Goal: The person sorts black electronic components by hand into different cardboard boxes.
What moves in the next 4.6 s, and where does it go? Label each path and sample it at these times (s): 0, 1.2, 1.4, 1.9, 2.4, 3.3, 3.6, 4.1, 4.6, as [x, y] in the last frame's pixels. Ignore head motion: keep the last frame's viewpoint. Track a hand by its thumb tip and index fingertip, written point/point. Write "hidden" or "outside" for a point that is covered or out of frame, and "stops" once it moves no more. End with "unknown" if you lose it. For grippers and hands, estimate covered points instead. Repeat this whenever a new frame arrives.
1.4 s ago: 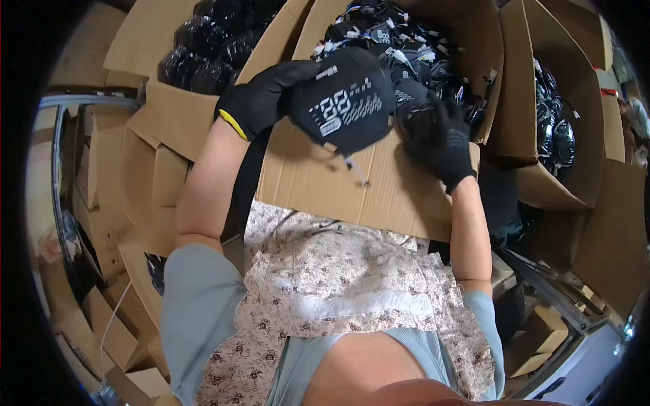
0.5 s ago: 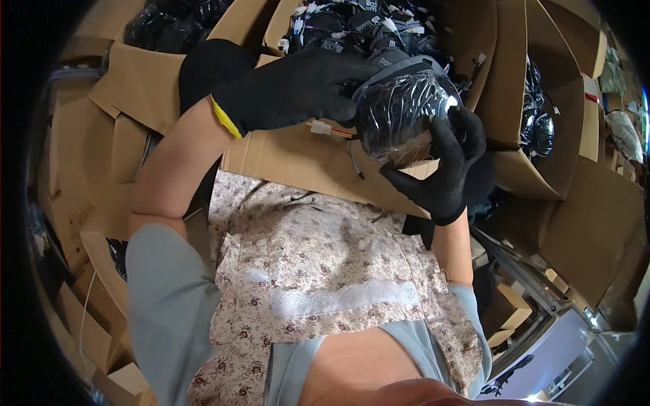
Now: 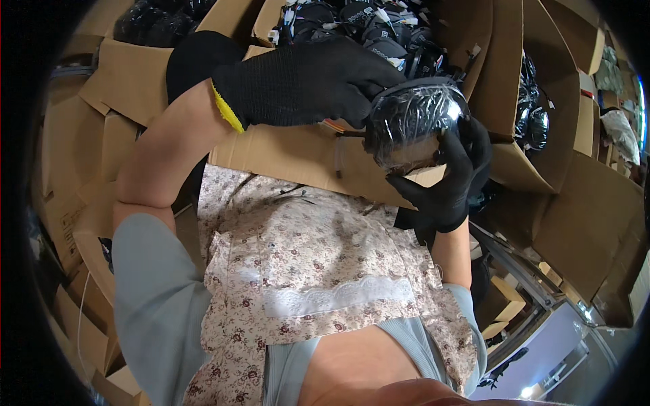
black digital display unit with wires: [406, 93] [415, 86] [426, 31] [418, 52] [429, 42] [427, 80] [455, 68] hidden hidden
clear plastic cover in film: [414, 124] [410, 99] [426, 52] [409, 70] [420, 60] [419, 93] [451, 79] hidden hidden
left hand: [378, 127]/[404, 91] [405, 129]/[412, 86] [387, 48]/[384, 23] [402, 57]/[403, 35] [416, 60]/[416, 16] [406, 96]/[418, 76] [426, 63]/[442, 39] [291, 30]/[294, 21] [256, 20]/[258, 10]
right hand: [395, 174]/[440, 128] [421, 118]/[436, 101] [449, 104]/[473, 83] [426, 81]/[434, 69] [411, 84]/[454, 55] [413, 109]/[451, 70] [464, 86]/[497, 66] [520, 84]/[530, 74] [518, 72]/[522, 57]

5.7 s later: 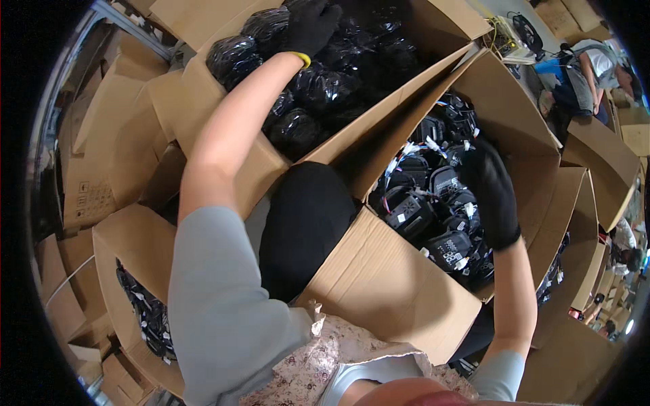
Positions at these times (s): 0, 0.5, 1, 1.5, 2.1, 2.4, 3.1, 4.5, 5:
stack of film-wrapped plastic covers: hidden [439, 89] [461, 158] [466, 234] [423, 332] [424, 349] [406, 335] [407, 320] [407, 320]
clear plastic cover in film: hidden hidden hidden hidden [429, 280] [429, 280] [416, 202] [527, 252] [448, 283]
black digital display unit with wires: hidden hidden hidden hidden hidden hidden hidden [460, 209] [459, 255]
clear plastic cover in film: hidden hidden hidden hidden [405, 301] [399, 329] [385, 334] [397, 333] [397, 333]
left hand: [339, 14]/[337, 1] [324, 69]/[334, 47] [354, 88]/[361, 71] [296, 52]/[296, 31] [393, 333]/[419, 336] [385, 364]/[408, 362] [424, 187]/[427, 177] [459, 197]/[453, 184] [459, 254]/[458, 243]
right hand: [475, 164]/[471, 143] [460, 103]/[461, 76] [492, 161]/[485, 141] [499, 226]/[488, 201] [438, 320]/[447, 302] [448, 325]/[462, 309] [401, 367]/[411, 336] [529, 274]/[532, 253] [457, 290]/[458, 272]

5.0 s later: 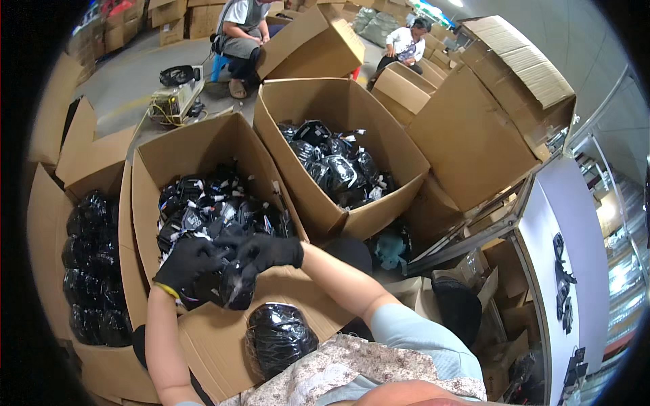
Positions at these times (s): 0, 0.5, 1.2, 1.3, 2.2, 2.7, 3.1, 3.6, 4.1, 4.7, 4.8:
clear plastic cover in film: [234, 282] [245, 211] [235, 243] [235, 243] [229, 249] [233, 251] [234, 250] [233, 253] [226, 260] [230, 256] [231, 254]
black digital display unit with wires: [221, 262] [230, 201] [220, 233] [220, 233] [216, 235] [221, 236] [220, 233] [214, 237] [218, 242] [225, 244] [225, 242]
left hand: [216, 264]/[213, 259] [212, 244]/[209, 230] [210, 260]/[210, 247] [211, 261]/[211, 248] [212, 263]/[203, 244] [202, 263]/[199, 242] [210, 265]/[205, 243] [204, 270]/[197, 245] [220, 268]/[206, 252] stops
right hand: [246, 276]/[235, 268] [264, 201]/[251, 202] [260, 220]/[244, 206] [261, 220]/[245, 208] [253, 225]/[240, 220] [253, 232]/[248, 212] [255, 228]/[248, 212] [258, 232]/[248, 215] [246, 243]/[241, 219] [247, 238]/[241, 228] [248, 237]/[241, 229]

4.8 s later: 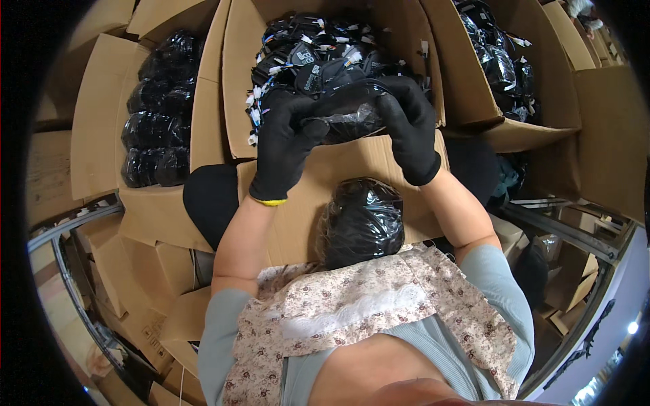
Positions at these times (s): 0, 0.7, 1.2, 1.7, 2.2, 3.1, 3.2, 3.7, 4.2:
clear plastic cover in film: [349, 114] [346, 89] [339, 102] [341, 108] [334, 116] [336, 122] [338, 126] [347, 120] [328, 128]
black digital display unit with wires: [345, 94] [338, 67] [335, 82] [337, 91] [333, 99] [331, 105] [333, 107] [341, 99] [335, 112]
left hand: [321, 123]/[311, 101] [314, 98]/[295, 74] [318, 101]/[306, 78] [314, 104]/[305, 90] [301, 114]/[296, 87] [326, 133]/[317, 117] [326, 135]/[314, 114] [332, 120]/[320, 107] [327, 130]/[309, 120]
right hand: [380, 99]/[373, 85] [374, 91]/[372, 70] [357, 99]/[356, 74] [359, 109]/[371, 75] [354, 142]/[379, 97] [357, 130]/[357, 108] [358, 125]/[358, 103] [355, 124]/[353, 97] [334, 137]/[337, 109]

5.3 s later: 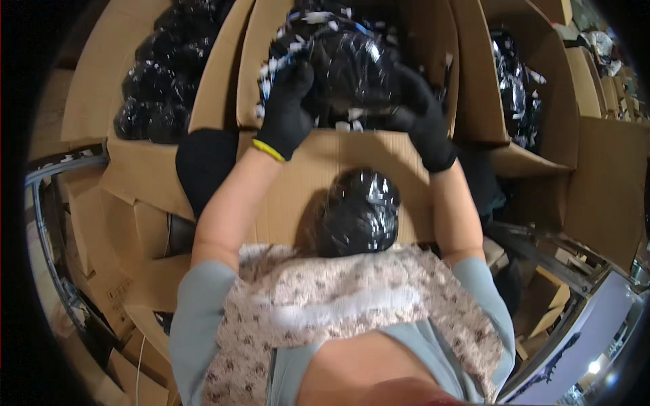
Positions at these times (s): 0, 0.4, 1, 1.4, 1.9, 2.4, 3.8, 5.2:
clear plastic cover in film: [353, 71] [343, 79] [342, 93] [336, 104] [351, 81] hidden hidden hidden
black digital display unit with wires: [345, 66] [347, 71] [339, 79] [337, 87] [358, 71] hidden hidden hidden
clear plastic cover in film: [356, 223] [356, 223] [356, 223] [356, 223] [356, 223] [356, 223] [368, 236] [384, 82]
left hand: [307, 76]/[322, 60] [310, 72]/[329, 61] [316, 91]/[319, 65] [297, 73]/[302, 79] [300, 73]/[303, 65] [328, 71]/[329, 62] [309, 249]/[346, 201] [317, 78]/[334, 64]
right hand: [390, 113]/[390, 69] [360, 124]/[384, 67] [363, 129]/[355, 102] [353, 108]/[361, 78] [385, 71]/[399, 58] [545, 118]/[546, 115] [382, 279]/[385, 204] [381, 122]/[423, 61]

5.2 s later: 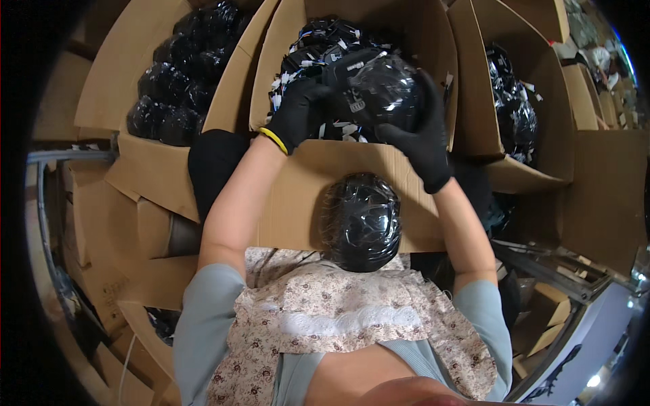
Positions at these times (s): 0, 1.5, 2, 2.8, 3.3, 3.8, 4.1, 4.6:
clear plastic cover in film: [388, 93] [394, 96] [394, 101] [371, 107] [368, 116] [363, 121] [362, 83] [365, 103]
black digital display unit with wires: [350, 83] [359, 99] [364, 89] [366, 88] [368, 101] [363, 101] [355, 97] [367, 84]
left hand: [327, 86]/[343, 75] [351, 120]/[353, 91] [342, 117]/[346, 85] [349, 114]/[341, 93] [361, 123]/[351, 98] [358, 130]/[355, 112] [331, 104]/[323, 89] [351, 92]/[342, 71]
right hand: [384, 128]/[423, 74] [366, 149]/[425, 83] [366, 142]/[429, 92] [405, 94]/[397, 89] [387, 113]/[390, 101] [366, 128]/[384, 97] [405, 93]/[388, 72] [381, 109]/[390, 89]

